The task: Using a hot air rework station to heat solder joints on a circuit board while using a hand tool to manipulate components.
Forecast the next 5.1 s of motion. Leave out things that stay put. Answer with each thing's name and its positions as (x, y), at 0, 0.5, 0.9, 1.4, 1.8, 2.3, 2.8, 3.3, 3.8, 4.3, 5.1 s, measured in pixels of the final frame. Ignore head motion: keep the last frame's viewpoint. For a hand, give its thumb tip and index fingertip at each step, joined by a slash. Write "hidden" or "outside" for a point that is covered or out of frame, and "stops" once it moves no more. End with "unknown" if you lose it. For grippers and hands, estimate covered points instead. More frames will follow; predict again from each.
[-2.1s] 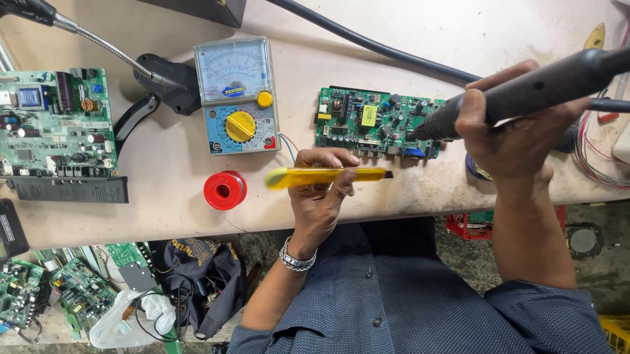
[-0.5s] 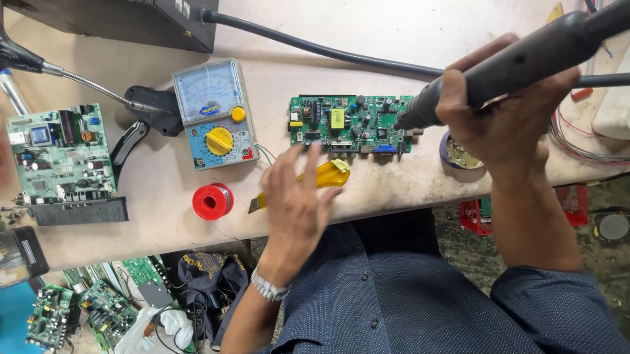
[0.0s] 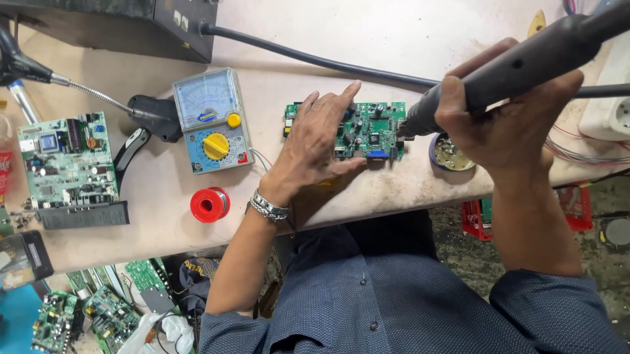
yellow utility knife: (284, 190) (270, 197) (270, 197) (270, 197) (303, 182) (286, 183) (272, 172) (301, 178) (318, 174) (329, 163) (332, 165)
black hot air gun: (507, 74) (515, 80) (506, 89) (482, 108) (485, 103) (481, 97) (493, 109) (503, 111) (503, 111) (497, 112) (491, 108)
green circuit board with yellow transformer: (346, 130) (373, 141) stops
left hand: (367, 164)/(353, 86) (397, 176)/(378, 90) (389, 187)/(374, 101) (322, 204)/(299, 173) (306, 188)/(301, 164) (289, 193)/(280, 167) (278, 180)/(267, 152) (301, 180)/(300, 169) (332, 182)/(328, 165) (348, 174)/(343, 154) (352, 177)/(346, 158)
right hand: (443, 82)/(509, 62) (449, 90)/(467, 95) (445, 97)/(462, 103) (426, 119)/(455, 121) (430, 109)/(450, 115) (425, 103)/(447, 104) (443, 112)/(520, 76) (451, 113)/(539, 69) (449, 112)/(518, 77) (444, 116)/(524, 73) (438, 110)/(520, 68)

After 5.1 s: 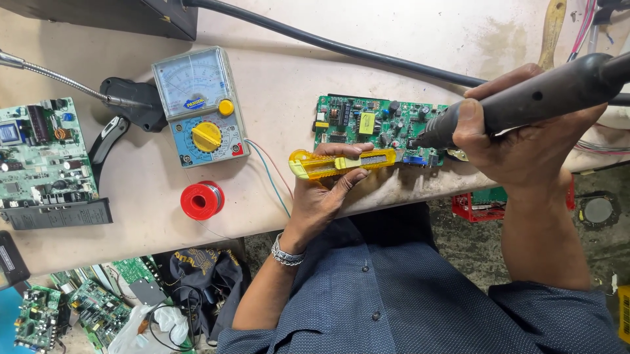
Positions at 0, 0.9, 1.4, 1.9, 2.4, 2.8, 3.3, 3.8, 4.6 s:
yellow utility knife: (343, 163) (330, 169) (327, 171) stops
black hot air gun: (524, 102) (510, 103) (492, 100) (488, 104) (490, 97) (498, 113) (517, 117) (534, 108) (503, 82)
left hand: (363, 174)/(356, 154) (350, 177)/(344, 158) (347, 180)/(341, 161) stops
right hand: (460, 102)/(567, 59) (442, 110)/(532, 79) (435, 105)/(477, 102) (433, 106)/(526, 87) (431, 105)/(455, 108) (444, 114)/(529, 88) (460, 114)/(545, 88) (476, 102)/(563, 78) (447, 85)/(462, 94)

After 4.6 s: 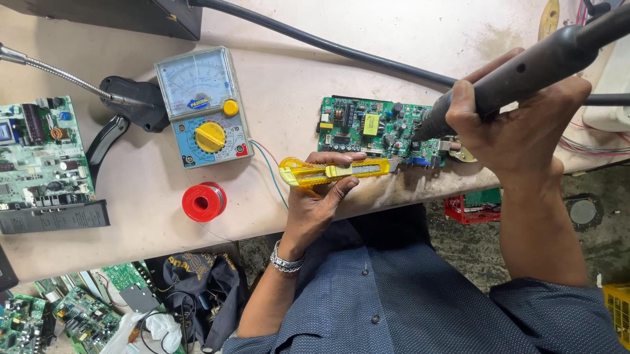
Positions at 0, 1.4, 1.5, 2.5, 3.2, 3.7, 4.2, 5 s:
black hot air gun: (511, 82) (508, 74) (520, 75) (531, 89) (493, 85) (510, 104) (507, 112) (541, 103)
right hand: (457, 85)/(470, 94) (455, 79)/(465, 95) (469, 79)/(481, 93) (476, 92)/(494, 87) (442, 90)/(457, 103) (451, 110)/(470, 115) (454, 115)/(529, 95) (487, 97)/(559, 88)

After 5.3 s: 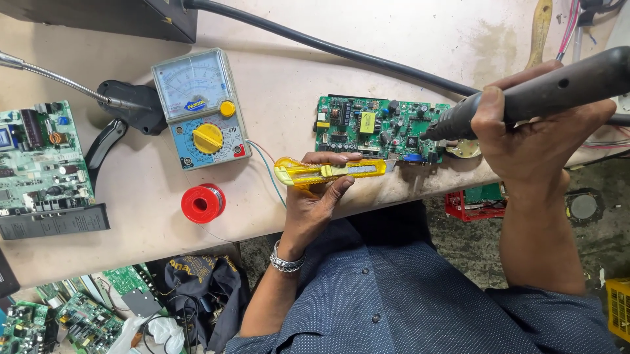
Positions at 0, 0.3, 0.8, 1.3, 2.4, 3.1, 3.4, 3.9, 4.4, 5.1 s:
black hot air gun: (541, 95) (542, 87) (521, 82) (506, 83) (505, 96) (529, 95) (530, 93) (532, 86) (519, 80) (497, 82)
right hand: (487, 93)/(559, 81) (485, 87)/(495, 97) (472, 84)/(484, 87) (453, 88)/(469, 93) (449, 101)/(466, 105) (473, 99)/(486, 103) (473, 97)/(488, 100) (474, 93)/(491, 95) (467, 84)/(479, 92) (443, 87)/(458, 97)

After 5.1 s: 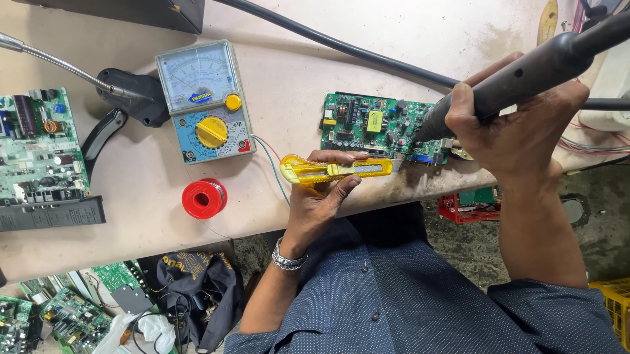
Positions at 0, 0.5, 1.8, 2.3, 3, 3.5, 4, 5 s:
black hot air gun: (510, 84) (513, 97) (513, 84) (522, 95) (523, 93) (510, 99) (508, 103) (509, 91)
right hand: (457, 87)/(470, 98) (458, 100)/(474, 104) (459, 86)/(475, 91) (470, 98)/(484, 102) (471, 98)/(490, 97) (454, 100)/(472, 109) (452, 106)/(546, 71) (453, 95)/(470, 101)

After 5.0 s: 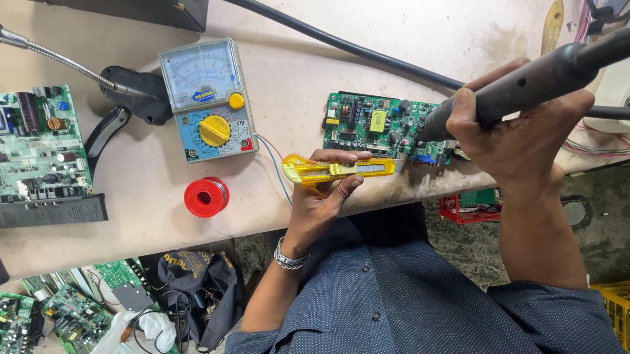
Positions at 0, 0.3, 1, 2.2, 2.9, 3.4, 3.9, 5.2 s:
yellow utility knife: (339, 169) (339, 169) (339, 169) (341, 169) (362, 160) (362, 158) (361, 157) (341, 172)
black hot air gun: (513, 90) (512, 101) (523, 88) (525, 89) (531, 98) (527, 91) (529, 93) (513, 98)
left hand: (359, 181)/(352, 160) (361, 180)/(353, 161) (359, 180)/(351, 160) (361, 180)/(354, 158) (387, 171)/(379, 149) (388, 167)/(379, 147) (387, 167)/(378, 146) (364, 183)/(355, 161)
right hand: (457, 95)/(474, 100) (456, 103)/(477, 116) (468, 92)/(482, 98) (469, 94)/(484, 95) (475, 101)/(489, 105) (472, 94)/(488, 94) (473, 94)/(487, 105) (458, 101)/(475, 110)

